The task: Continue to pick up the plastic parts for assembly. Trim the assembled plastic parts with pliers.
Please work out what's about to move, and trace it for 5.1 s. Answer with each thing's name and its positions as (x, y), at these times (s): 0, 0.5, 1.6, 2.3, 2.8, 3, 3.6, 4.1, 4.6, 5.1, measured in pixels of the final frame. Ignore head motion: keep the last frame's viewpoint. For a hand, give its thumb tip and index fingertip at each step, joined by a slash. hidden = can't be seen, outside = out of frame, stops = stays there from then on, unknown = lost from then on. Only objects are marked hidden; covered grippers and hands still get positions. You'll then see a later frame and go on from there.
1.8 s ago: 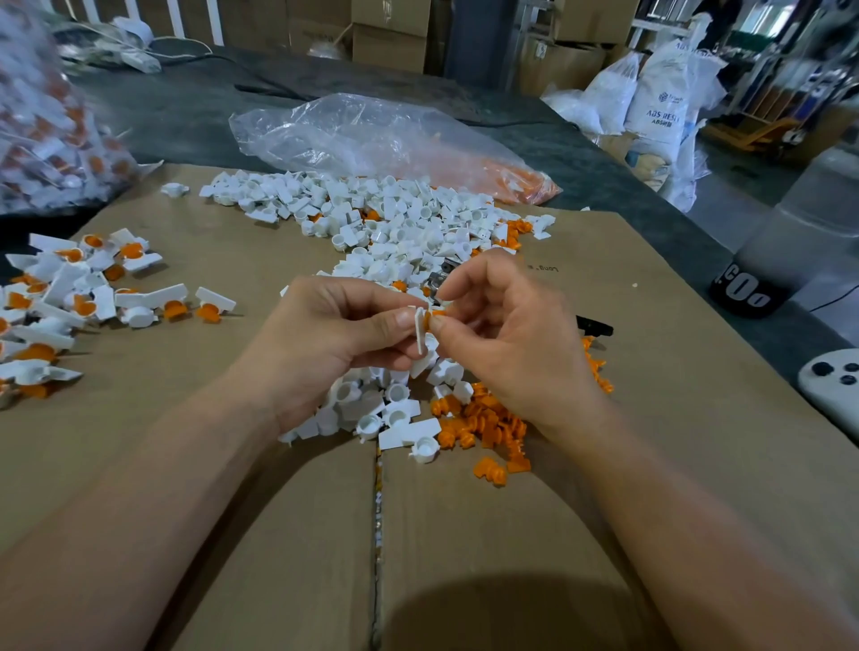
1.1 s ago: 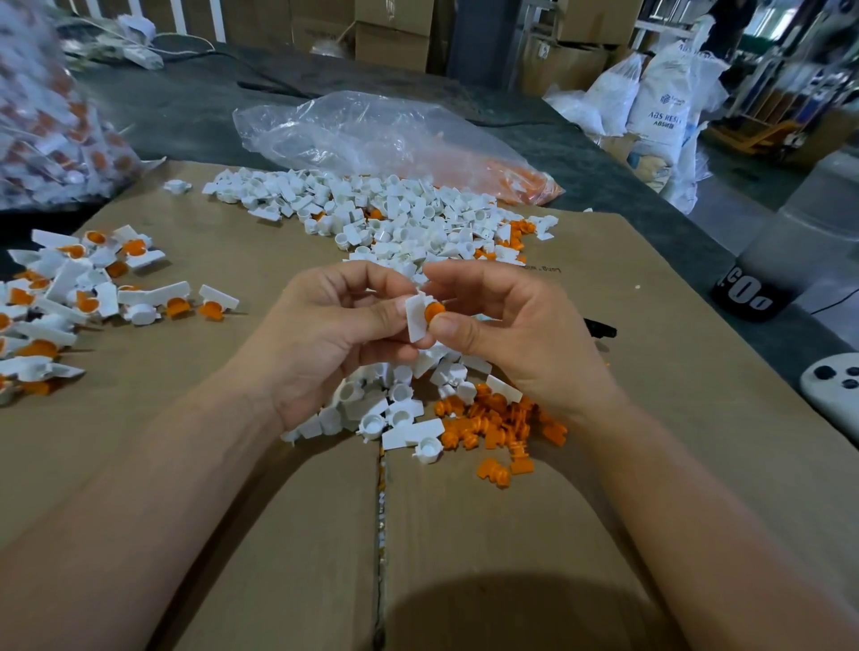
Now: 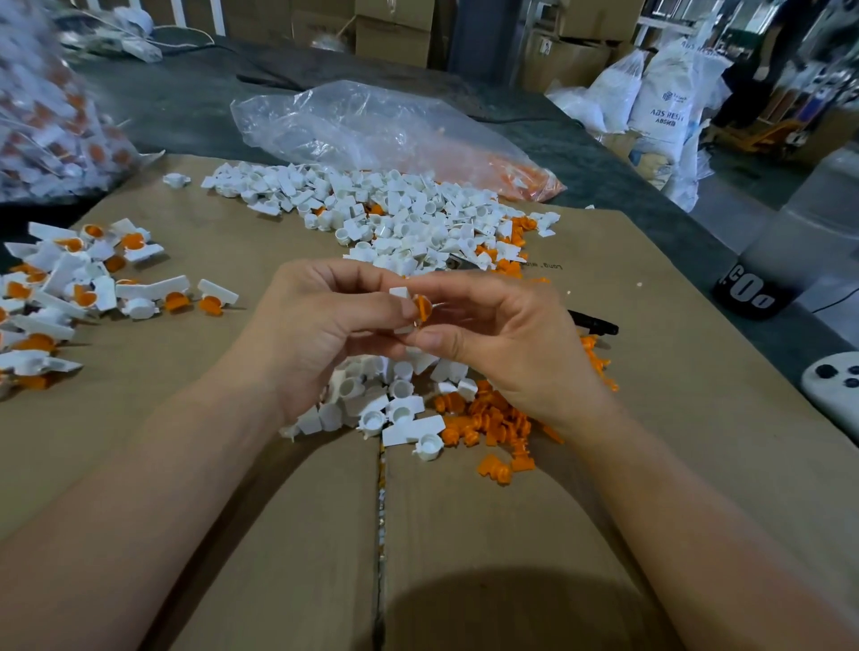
white plastic clip with orange cap: (413, 307) (413, 311) (413, 312) (415, 309) (413, 310) (413, 311) (417, 316) (410, 308) (396, 290) (384, 281)
red-handled pliers: (588, 322) (588, 322) (588, 322) (588, 322) (588, 322) (588, 322) (588, 322) (588, 322) (481, 302) (491, 265)
left hand: (420, 324)/(425, 315) (417, 330)/(417, 314) (421, 334)/(426, 317) (421, 325)/(421, 313) (422, 328)/(419, 313) (422, 332)/(426, 317) (425, 336)/(428, 324) (416, 327)/(417, 311) (403, 301)/(398, 287) (396, 294)/(388, 286)
right hand: (409, 338)/(400, 269) (414, 327)/(407, 280) (413, 332)/(412, 267) (411, 338)/(415, 270) (415, 334)/(414, 300) (418, 331)/(408, 286) (420, 330)/(412, 287) (447, 307)/(442, 253) (482, 365)/(513, 285) (527, 312)/(525, 267)

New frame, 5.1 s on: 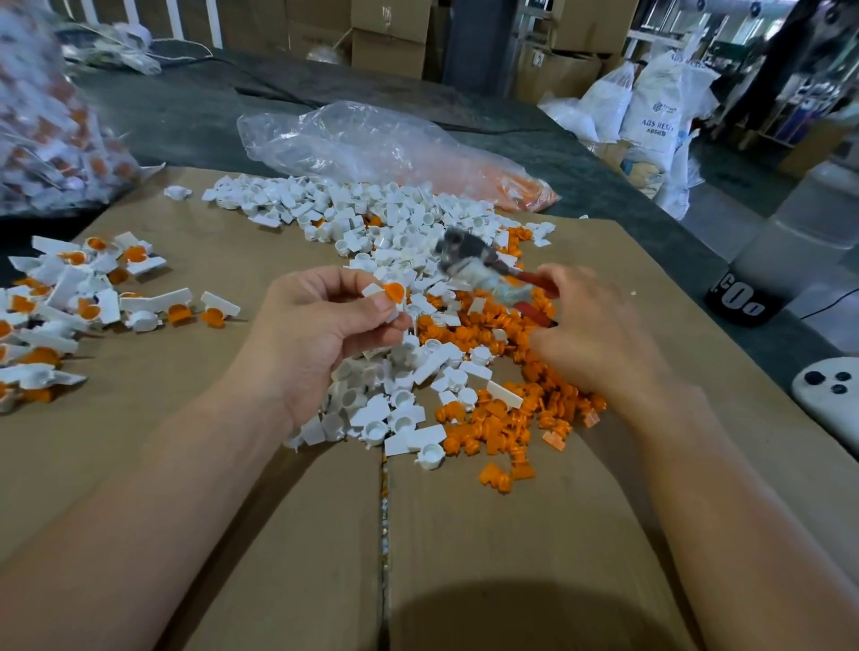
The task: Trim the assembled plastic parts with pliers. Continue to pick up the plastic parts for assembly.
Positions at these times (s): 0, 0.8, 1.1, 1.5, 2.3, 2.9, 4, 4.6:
white plastic clip with orange cap: (387, 293) (365, 260) (366, 266) (356, 270) (270, 299) (185, 327) stops
red-handled pliers: (490, 275) (439, 288) (442, 293) (429, 295) (493, 277) (502, 292) (490, 306) (606, 332)
white plastic clip: hidden hidden hidden hidden hidden hidden (357, 297) (416, 309)
left hand: (398, 305)/(390, 297) (380, 267)/(371, 260) (380, 271)/(370, 267) (367, 274)/(360, 271) (253, 261)/(267, 230) (298, 306)/(306, 276) (365, 303)/(361, 284) (423, 336)/(432, 310)
right hand: (525, 321)/(523, 277) (484, 333)/(466, 263) (480, 336)/(459, 294) (470, 340)/(469, 336) (486, 322)/(521, 266) (496, 331)/(532, 284) (483, 329)/(522, 286) (425, 320)/(423, 314)

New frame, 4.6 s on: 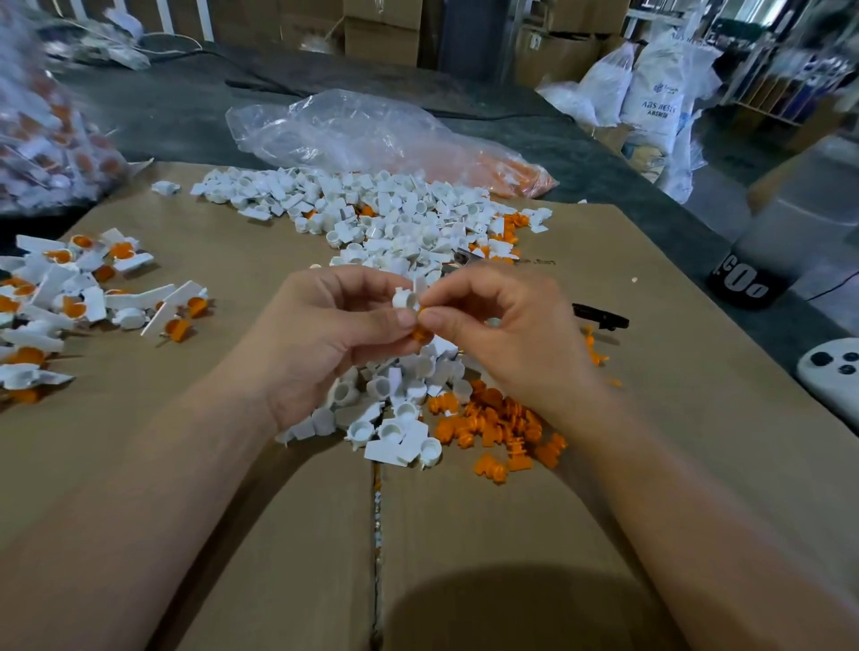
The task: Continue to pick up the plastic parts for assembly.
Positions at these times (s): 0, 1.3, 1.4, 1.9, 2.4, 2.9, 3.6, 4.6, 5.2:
white plastic clip: (403, 299) (415, 297) (414, 303) (408, 294) (419, 288) (411, 310) (401, 295) (396, 299) (397, 302)
orange plastic cap: (421, 326) (430, 299) (427, 309) (421, 305) (433, 303) (421, 326) (418, 309) stops
left hand: (411, 327)/(420, 300) (427, 334)/(421, 313) (426, 338)/(422, 311) (432, 334)/(425, 280) (418, 323)/(418, 276) (426, 323)/(421, 315) (416, 317)/(408, 310) (414, 323)/(403, 311) (413, 327)/(409, 313)
right hand: (413, 310)/(411, 304) (427, 301)/(415, 287) (426, 303)/(410, 280) (422, 302)/(429, 284) (418, 323)/(413, 283) (405, 345)/(396, 283) (411, 328)/(408, 267) (405, 340)/(408, 284) (411, 332)/(407, 295)

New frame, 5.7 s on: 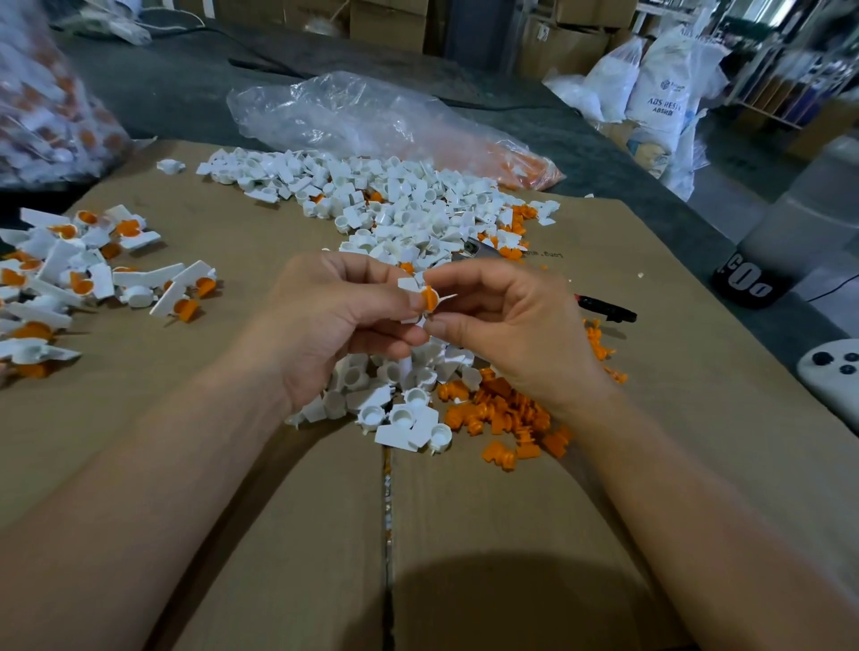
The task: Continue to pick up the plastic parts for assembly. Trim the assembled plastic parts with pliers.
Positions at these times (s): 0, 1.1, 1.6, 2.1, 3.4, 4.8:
red-handled pliers: (600, 307) (600, 307) (495, 291) (489, 280) (448, 271) (433, 275)
white plastic clip: (412, 289) (404, 287) (401, 281) (390, 273) (361, 240) (352, 247)
orange plastic cap: (429, 299) (423, 296) (418, 290) (410, 277) (379, 237) (370, 247)
left hand: (429, 313)/(419, 302) (423, 310)/(412, 297) (419, 304)/(411, 293) (409, 292)/(400, 280) (384, 244)/(373, 241) (372, 255)/(364, 247)
right hand: (420, 322)/(418, 278) (446, 288)/(448, 256) (487, 345)/(534, 275) (523, 322)/(525, 272) (479, 322)/(463, 303) (467, 329)/(482, 331)

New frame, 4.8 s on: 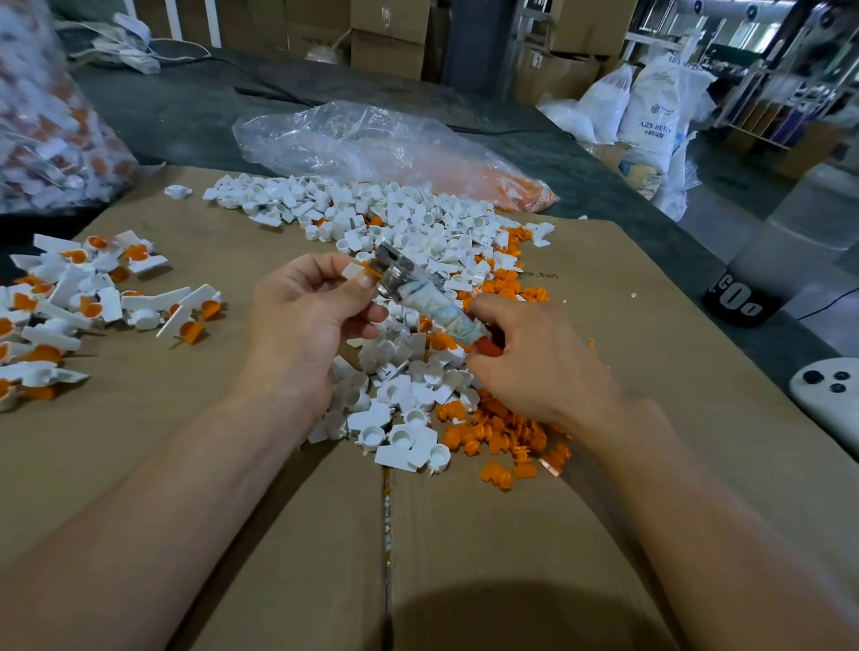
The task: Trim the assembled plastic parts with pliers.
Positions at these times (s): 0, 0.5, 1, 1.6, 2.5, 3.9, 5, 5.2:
red-handled pliers: (432, 298) (433, 298) (432, 298) (431, 301) (427, 301) (432, 299) (505, 269) (512, 276)
white plastic clip: (354, 271) (354, 271) (353, 271) (352, 271) (350, 271) (354, 269) (335, 254) (333, 255)
orange plastic cap: (372, 271) (372, 271) (371, 271) (371, 272) (368, 272) (372, 271) (353, 252) (353, 251)
left hand: (374, 278)/(366, 271) (372, 279)/(368, 270) (374, 277)/(366, 270) (371, 279)/(367, 269) (368, 278)/(363, 272) (374, 277)/(366, 271) (358, 260)/(344, 256) (357, 259)/(343, 254)
right hand: (466, 349)/(480, 351) (465, 348)/(479, 351) (466, 348)/(481, 350) (462, 345)/(462, 340) (462, 343)/(463, 342) (461, 340)/(461, 315) (506, 304)/(529, 276) (505, 309)/(539, 279)

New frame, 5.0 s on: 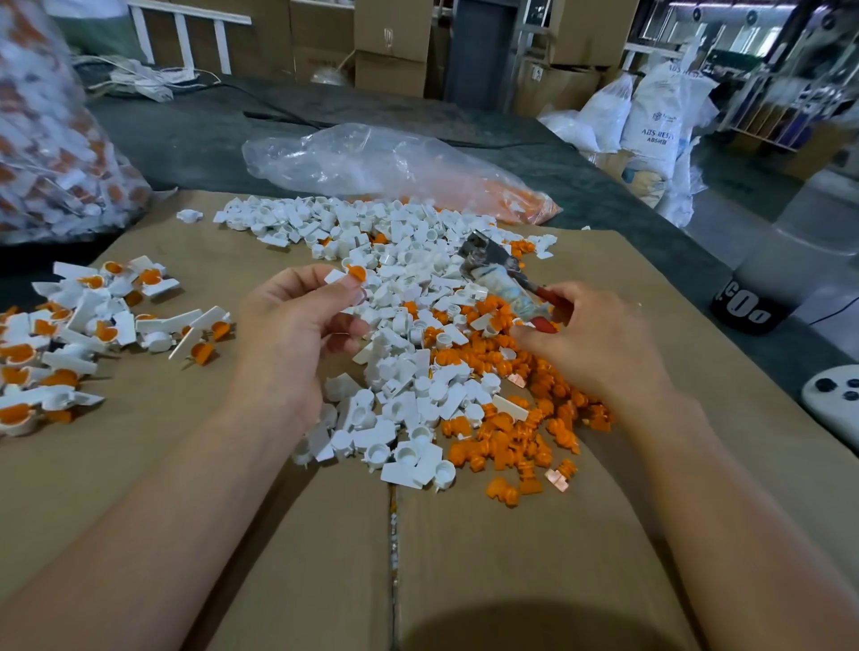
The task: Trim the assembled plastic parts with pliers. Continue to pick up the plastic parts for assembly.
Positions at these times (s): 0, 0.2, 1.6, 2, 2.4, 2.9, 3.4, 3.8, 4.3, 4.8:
red-handled pliers: (506, 285) (514, 292) (519, 314) (520, 314) (518, 314) (526, 315) stops
white plastic clip: hidden hidden hidden hidden hidden (400, 366) (389, 309) (382, 318) (394, 321) (410, 340)
orange plastic cap: hidden hidden hidden hidden hidden hidden hidden (450, 418) (448, 366) (439, 335)
left hand: (361, 281)/(347, 278) (360, 281)/(346, 276) (197, 275)/(166, 269) unknown
right hand: (508, 320)/(531, 290) (508, 324)/(541, 294) (504, 344)/(545, 320) (509, 346)/(539, 317) (511, 338)/(535, 309) (464, 377)/(473, 377) (429, 428)/(421, 408) (428, 423)/(428, 409) (431, 379)/(435, 365) (443, 333)/(428, 319)

